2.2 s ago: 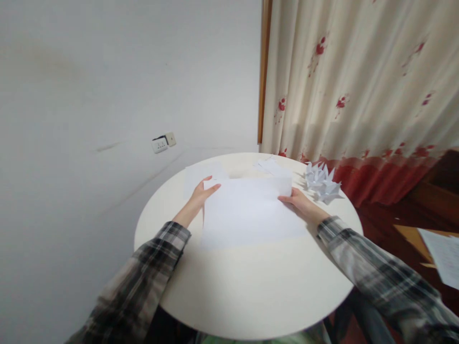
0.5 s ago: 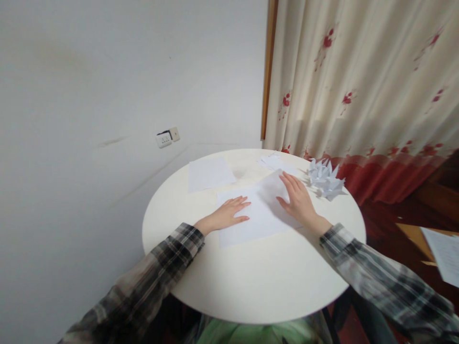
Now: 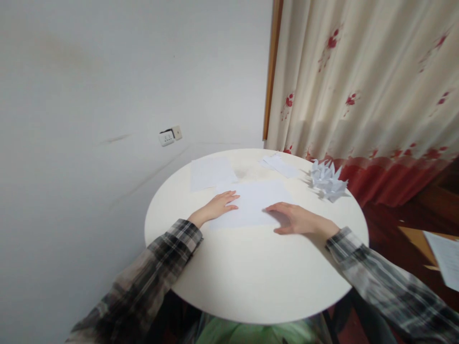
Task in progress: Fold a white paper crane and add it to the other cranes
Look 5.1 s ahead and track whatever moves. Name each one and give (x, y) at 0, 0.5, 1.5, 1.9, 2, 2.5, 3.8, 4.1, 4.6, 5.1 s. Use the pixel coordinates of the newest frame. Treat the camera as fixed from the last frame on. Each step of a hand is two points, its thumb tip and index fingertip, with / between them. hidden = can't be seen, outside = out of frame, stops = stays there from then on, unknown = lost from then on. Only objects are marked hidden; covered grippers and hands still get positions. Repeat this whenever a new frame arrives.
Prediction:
white paper sheet: (252, 204) (252, 203) (271, 220) (272, 226) (271, 225) (274, 224) (277, 225) stops
left hand: (238, 208)/(240, 199) (240, 206)/(240, 199) (249, 234)/(256, 230) (248, 253)/(254, 246) (247, 247)/(252, 244) (267, 247)/(276, 226) (286, 280)/(295, 248) (290, 284)/(302, 252) (281, 273)/(300, 253) (288, 277)/(303, 257)
right hand: (278, 231)/(266, 210) (283, 215)/(273, 211) (277, 213)/(279, 216) (277, 215)/(281, 214) (277, 214)/(278, 213) (276, 221)/(276, 218) (265, 212)/(269, 213) (262, 214)/(265, 215) (261, 211)/(262, 212) (259, 212)/(261, 214)

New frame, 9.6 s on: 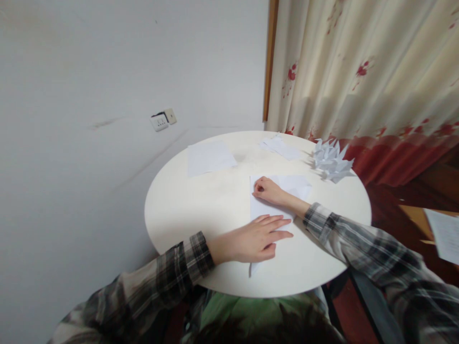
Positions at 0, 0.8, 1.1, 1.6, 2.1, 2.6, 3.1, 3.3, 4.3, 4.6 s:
left hand: (275, 248)/(294, 238) (277, 249)/(296, 239) (279, 250)/(296, 238) (282, 258)/(295, 237) (284, 265)/(295, 237) (285, 265)/(295, 237) (286, 264)/(295, 238) (286, 263)/(296, 238) (283, 256)/(294, 237) (284, 257)/(293, 237)

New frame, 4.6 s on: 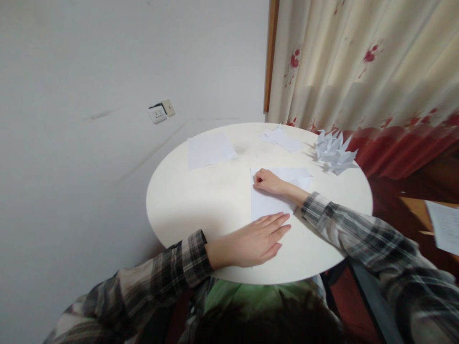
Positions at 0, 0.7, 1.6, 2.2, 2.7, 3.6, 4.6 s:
left hand: (282, 247)/(291, 228) (285, 259)/(292, 228) unknown

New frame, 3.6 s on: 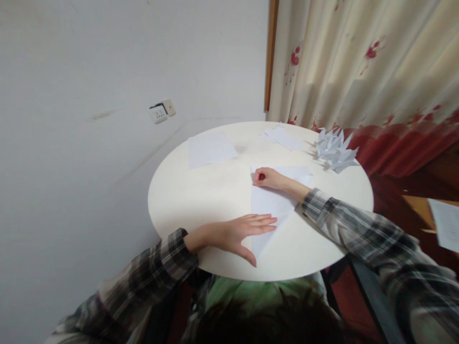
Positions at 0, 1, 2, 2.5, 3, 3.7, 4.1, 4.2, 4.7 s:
left hand: (259, 271)/(280, 229) (267, 262)/(282, 229) (279, 254)/(281, 224) (265, 212)/(265, 198) (264, 213)/(259, 193) (263, 214)/(251, 188) (258, 205)/(251, 180) (257, 204)/(251, 179) unknown
right hand: (255, 185)/(258, 183) (255, 185)/(257, 183) (253, 194)/(255, 192) (251, 186)/(253, 184) (252, 183)/(254, 185) stops

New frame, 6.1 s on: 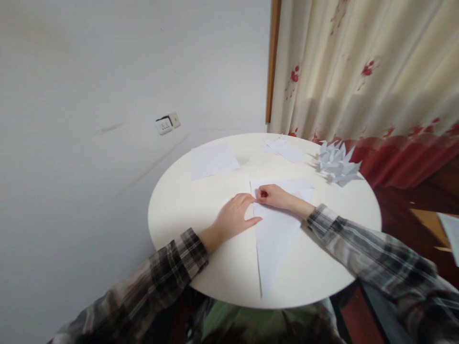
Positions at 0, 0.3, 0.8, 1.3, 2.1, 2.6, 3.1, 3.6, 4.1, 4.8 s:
white paper sheet: (276, 221) (277, 221) (277, 219) (277, 219) (277, 218) (275, 216) (276, 217) (276, 218) (276, 220) (274, 209)
left hand: (261, 219)/(258, 204) (267, 232)/(275, 222) (277, 283)/(293, 250) (274, 304)/(293, 254) (280, 244)/(289, 237) (292, 232)/(295, 228) (292, 237)/(295, 231) (281, 259)/(282, 255) (253, 295)/(270, 288) (258, 248)/(272, 240)

